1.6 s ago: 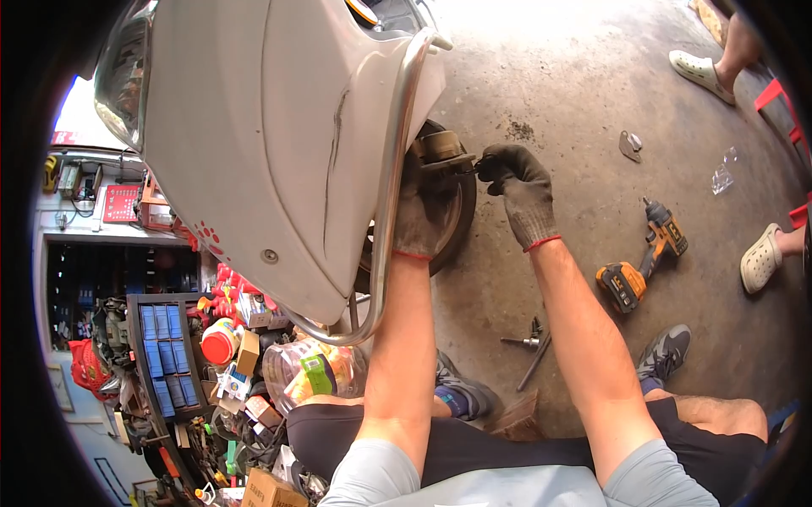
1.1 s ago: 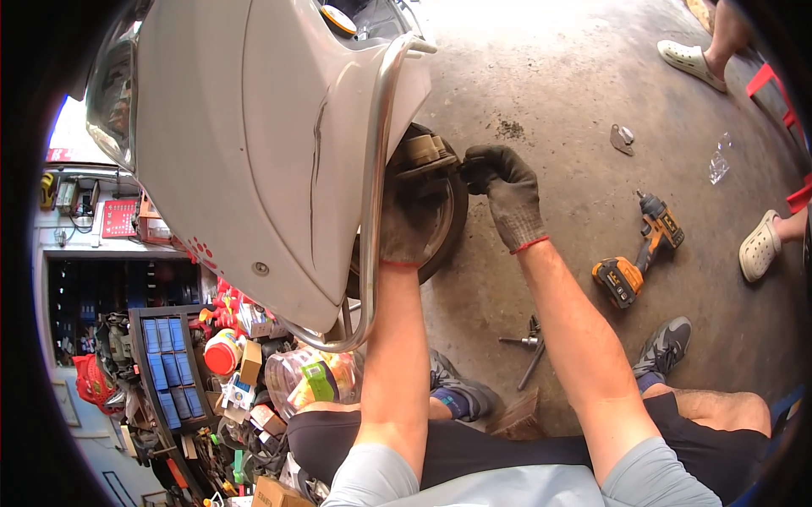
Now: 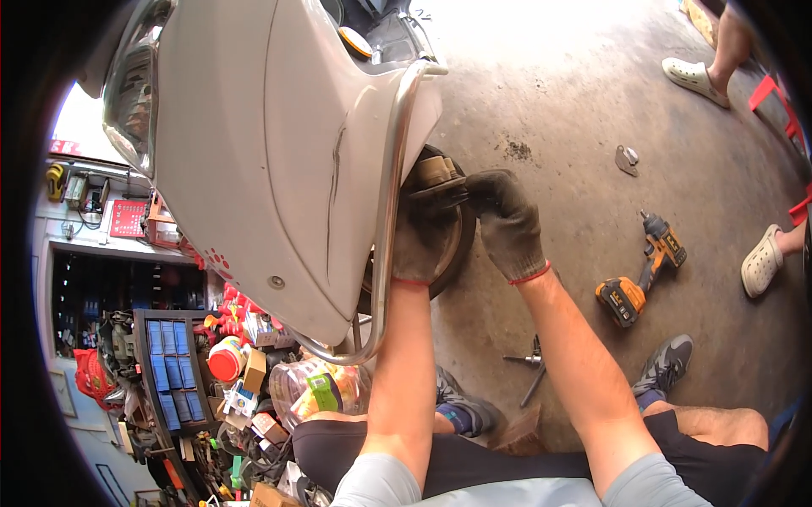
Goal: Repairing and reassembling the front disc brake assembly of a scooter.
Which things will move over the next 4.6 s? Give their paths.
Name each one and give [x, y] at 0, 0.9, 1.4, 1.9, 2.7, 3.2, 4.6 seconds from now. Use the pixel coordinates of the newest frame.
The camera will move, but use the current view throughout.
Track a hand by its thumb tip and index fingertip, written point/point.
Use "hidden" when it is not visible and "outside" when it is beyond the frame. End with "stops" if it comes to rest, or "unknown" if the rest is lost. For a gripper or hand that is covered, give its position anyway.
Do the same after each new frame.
left hand: [394, 177]/[426, 163] [387, 181]/[417, 155] [396, 182]/[409, 153] [403, 173]/[422, 155] [414, 170]/[423, 159] [424, 169]/[425, 159] [421, 168]/[427, 159]
right hand: [476, 199]/[470, 185] [448, 198]/[431, 189] [453, 204]/[432, 189] [445, 201]/[433, 188] stops

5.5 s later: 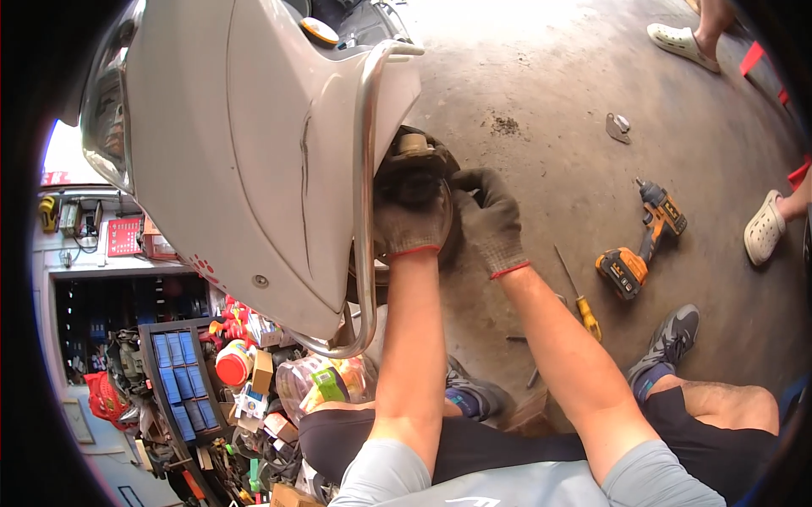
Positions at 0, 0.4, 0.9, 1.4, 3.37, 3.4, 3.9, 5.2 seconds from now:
brass-colored brake caliper with bracket: [414, 155] [404, 167] [404, 169] [416, 168] [409, 181] [408, 181] [412, 177] [417, 168]
left hand: [364, 164]/[385, 142] [363, 179]/[380, 142] [367, 180]/[384, 148] [376, 173]/[397, 152] [368, 176]/[394, 152] [369, 176]/[394, 152] [370, 175]/[395, 151] [373, 161]/[392, 151]
right hand: [458, 191]/[458, 181] [432, 199]/[434, 185] [435, 197]/[435, 189] [431, 185]/[437, 169] [454, 204]/[448, 194] [453, 205]/[446, 195] [445, 203]/[447, 194] [485, 192]/[489, 194]

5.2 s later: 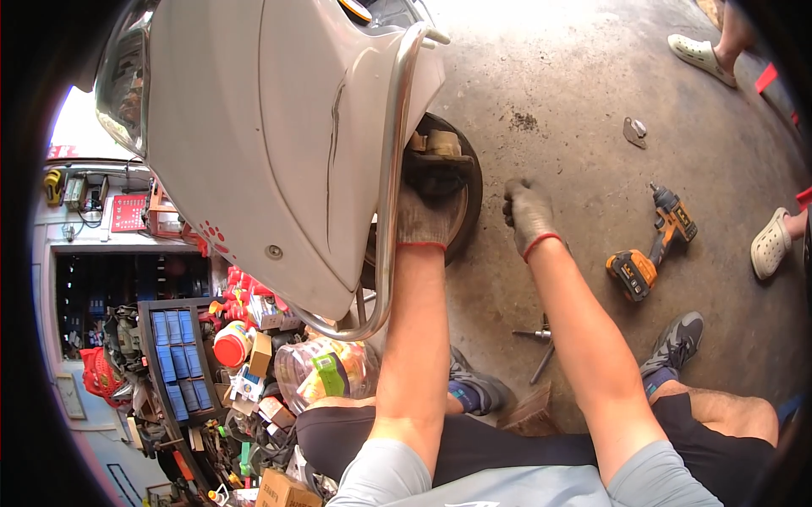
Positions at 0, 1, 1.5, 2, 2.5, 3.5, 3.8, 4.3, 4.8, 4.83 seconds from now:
small metal spring clip: hidden [502, 191] [501, 188] [499, 186] [498, 185] [466, 186] [468, 179] hidden hidden hidden
left hand: [398, 142]/[417, 134] [400, 151]/[422, 130] [417, 173]/[411, 139] [433, 176]/[411, 138] [447, 184]/[427, 146] [448, 188]/[442, 154] [460, 188]/[461, 160] [458, 189]/[467, 159] [431, 175]/[428, 139] [430, 174]/[429, 140]
right hand: [504, 184]/[508, 186] [507, 189]/[504, 174] [500, 193]/[506, 162] [500, 192]/[495, 172] [500, 185]/[495, 171] [475, 177]/[468, 177] [473, 166]/[471, 172] [478, 158]/[475, 161] [475, 158]/[483, 151] [474, 159]/[482, 149]

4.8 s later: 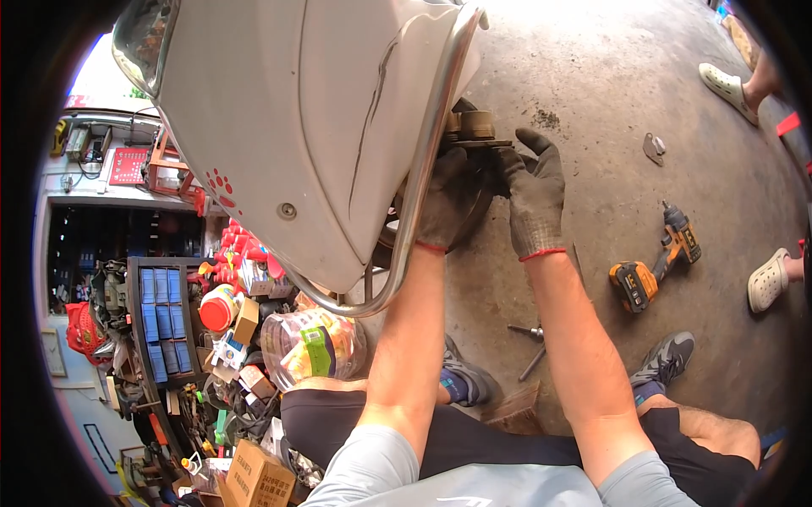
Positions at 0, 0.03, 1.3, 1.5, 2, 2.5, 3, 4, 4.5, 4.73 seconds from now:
left hand: [459, 155]/[458, 119] [458, 154]/[460, 120] [448, 139]/[456, 113] [454, 143]/[457, 114] [456, 139]/[455, 117] [452, 132]/[447, 109] [438, 126]/[449, 108] [453, 155]/[451, 112] [447, 145]/[445, 112] [462, 153]/[455, 115]
right hand: [503, 146]/[510, 140] [502, 146]/[511, 138] [510, 158]/[500, 135] [513, 159]/[502, 138] [501, 158]/[490, 114] [475, 148]/[486, 103] [471, 147]/[481, 109] [525, 163]/[528, 157] [527, 172]/[524, 155] [513, 169]/[514, 156]

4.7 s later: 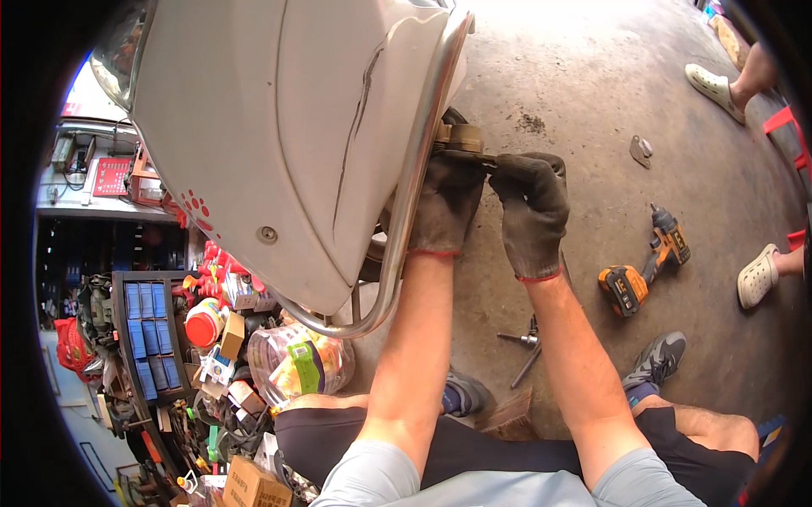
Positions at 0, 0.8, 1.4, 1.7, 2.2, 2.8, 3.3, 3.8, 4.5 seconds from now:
left hand: [448, 163]/[440, 123] [452, 160]/[450, 125] [445, 156]/[458, 134] [420, 163]/[446, 141] [448, 153]/[463, 135] [491, 164]/[469, 136] [489, 164]/[462, 136] [480, 178]/[459, 147] [472, 167]/[458, 144]
right hand: [501, 179]/[502, 165] [495, 165]/[491, 153] [494, 177]/[486, 148] [494, 184]/[489, 157] [497, 184]/[494, 159] [489, 161]/[488, 139] [470, 165]/[469, 134] [469, 180]/[467, 139] [464, 169]/[468, 136]

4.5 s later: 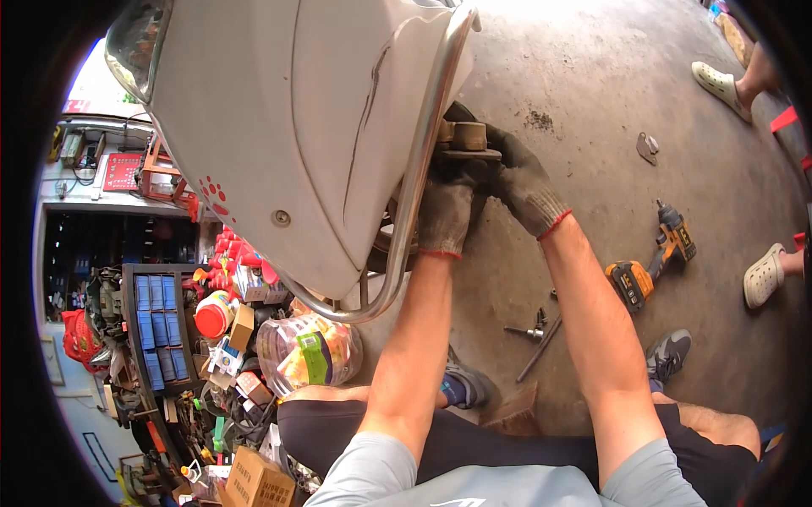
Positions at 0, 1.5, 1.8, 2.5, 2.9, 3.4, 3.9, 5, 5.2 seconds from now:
brass-colored brake caliper with bracket: [468, 143] [473, 133] [471, 139] [451, 123] [451, 130] [453, 133] [454, 134] [458, 113] [453, 112]
left hand: [480, 162]/[466, 140] [483, 151]/[467, 133] [474, 159]/[462, 136] [427, 148]/[444, 127] [437, 157]/[443, 130] [461, 159]/[458, 130] [467, 155]/[453, 123] [437, 145]/[459, 118] [422, 141]/[446, 115]
right hand: [472, 163]/[476, 132] [489, 167]/[475, 134] [488, 163]/[476, 135] [475, 160]/[477, 127] [463, 146]/[481, 118] [477, 155]/[481, 125] [480, 156]/[480, 127] [463, 162]/[483, 119] [464, 158]/[481, 118]

